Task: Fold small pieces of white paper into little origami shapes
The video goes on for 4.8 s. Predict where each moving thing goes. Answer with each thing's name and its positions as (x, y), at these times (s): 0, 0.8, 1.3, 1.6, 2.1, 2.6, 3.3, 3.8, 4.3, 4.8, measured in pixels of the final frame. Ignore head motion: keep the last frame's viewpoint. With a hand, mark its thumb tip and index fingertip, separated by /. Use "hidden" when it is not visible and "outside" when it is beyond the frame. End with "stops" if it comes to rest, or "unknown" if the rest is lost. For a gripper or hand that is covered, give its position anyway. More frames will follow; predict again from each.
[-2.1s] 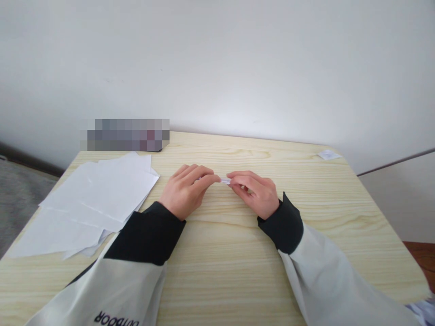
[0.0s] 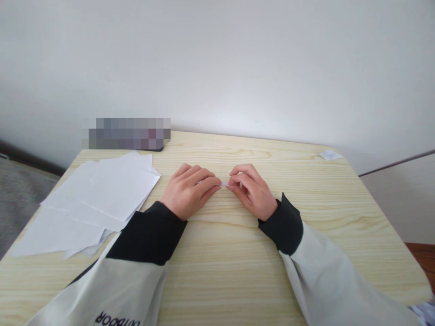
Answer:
folded white paper origami piece: (223, 184) (210, 185) (211, 186) (208, 189) (208, 188) (210, 188) (210, 188) (210, 190) (211, 188) (204, 182)

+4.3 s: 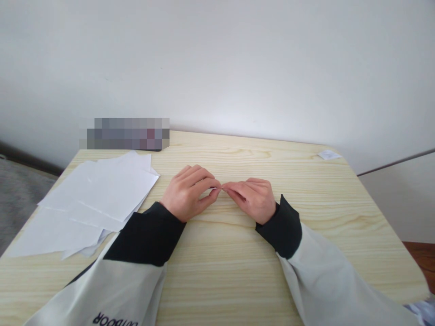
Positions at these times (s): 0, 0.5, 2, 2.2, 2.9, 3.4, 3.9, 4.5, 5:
folded white paper origami piece: (210, 188) (203, 182) (213, 187) (214, 188) (208, 189) (206, 208) (207, 206) (204, 182) (211, 184)
left hand: (219, 187)/(219, 188) (218, 184)/(225, 181) (221, 189)/(220, 186) (220, 188)/(220, 189) (222, 192)/(222, 187) (228, 192)/(225, 200) (227, 192)/(226, 199) (223, 189)/(224, 191) (219, 187)/(227, 191)
right hand: (226, 189)/(223, 188) (227, 185)/(226, 184) (227, 193)/(224, 192) (227, 194)/(223, 193) (233, 188)/(229, 188) (231, 193)/(224, 192) (230, 192)/(228, 192) (233, 192)/(231, 196) (232, 186)/(232, 191)

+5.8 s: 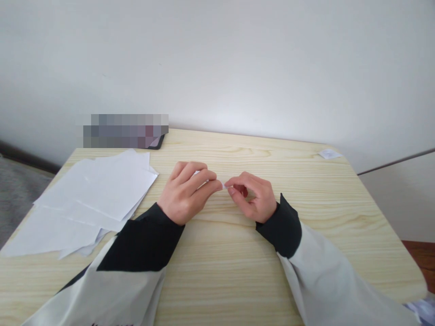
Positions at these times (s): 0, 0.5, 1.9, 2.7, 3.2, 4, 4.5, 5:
folded white paper origami piece: (205, 181) (201, 176) (204, 184) (207, 186) (206, 186) (212, 184) (206, 182) (219, 185)
left hand: (219, 184)/(219, 186) (216, 186)/(222, 188) (216, 188)/(223, 192) (217, 190)/(224, 194) (221, 192)/(223, 195) (220, 188)/(220, 189) (220, 189)/(221, 189) (222, 190)/(223, 183)
right hand: (232, 191)/(226, 189) (226, 193)/(226, 194) (226, 201)/(227, 197) (225, 199)/(228, 197) (225, 197)/(229, 191) (225, 192)/(227, 188) (226, 194)/(224, 192) (228, 190)/(228, 189)

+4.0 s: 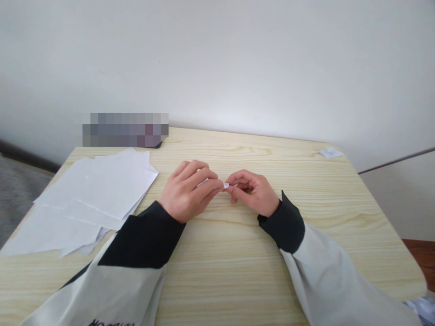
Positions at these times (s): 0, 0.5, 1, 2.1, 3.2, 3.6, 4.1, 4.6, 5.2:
folded white paper origami piece: (212, 183) (207, 181) (219, 184) (207, 198) (206, 213) (201, 215) (208, 212) (204, 215) (222, 186)
left hand: (220, 186)/(221, 187) (221, 188)/(221, 188) (222, 189)/(223, 182) (221, 203)/(217, 195) (225, 197)/(225, 201) (227, 198)/(222, 206) (227, 195)/(227, 203) (229, 197)/(225, 208) (224, 192)/(224, 183)
right hand: (226, 191)/(227, 187) (226, 193)/(224, 191) (229, 188)/(229, 188) (229, 190)/(230, 191) (231, 194)/(224, 194) (227, 196)/(228, 202) (229, 185)/(234, 206) (227, 196)/(232, 207) (240, 182)/(239, 178)

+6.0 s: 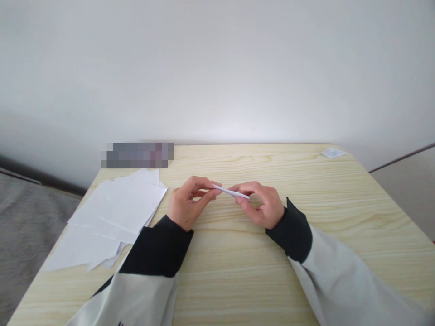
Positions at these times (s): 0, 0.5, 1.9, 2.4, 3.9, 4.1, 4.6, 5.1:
folded white paper origami piece: (230, 192) (234, 195) (239, 195) (238, 193) (239, 203) (240, 202) (242, 200) (242, 199)
left hand: (221, 193)/(211, 190) (221, 194)/(213, 192) (221, 193)/(220, 191) (224, 196)/(224, 197) (222, 205)/(222, 209) (222, 204)/(221, 206) (224, 203)/(224, 205) (222, 200)/(222, 202)
right hand: (239, 199)/(236, 195) (234, 202)/(231, 197) (237, 196)/(235, 195) (237, 195)/(235, 193) (229, 207)/(234, 206) (229, 206)/(232, 203) (230, 203)/(233, 200) (229, 202)/(232, 200)

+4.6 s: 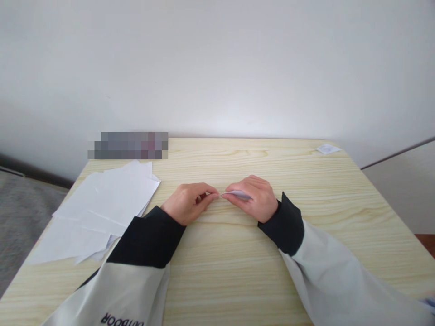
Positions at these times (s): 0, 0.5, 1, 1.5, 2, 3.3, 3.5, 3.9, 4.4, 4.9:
folded white paper origami piece: (236, 194) (236, 192) (235, 194) (234, 195) (233, 184) (223, 187) (221, 189) (220, 193) (221, 189) (225, 189)
left hand: (218, 196)/(218, 199) (216, 193)/(216, 195) (216, 194)/(215, 198) (216, 196)/(215, 200) (220, 191)/(216, 187) (218, 186)/(216, 177) (219, 186)/(216, 178) (220, 190)/(215, 181) (221, 189)/(215, 178) (221, 190)/(221, 178)
right hand: (224, 196)/(227, 194) (224, 195)/(227, 193) (222, 197)/(226, 195) (221, 198)/(225, 195) (229, 189)/(229, 175) (228, 192)/(232, 181) (226, 196)/(232, 186) (225, 198)/(230, 191) (228, 195)/(231, 184) (227, 189)/(228, 187)

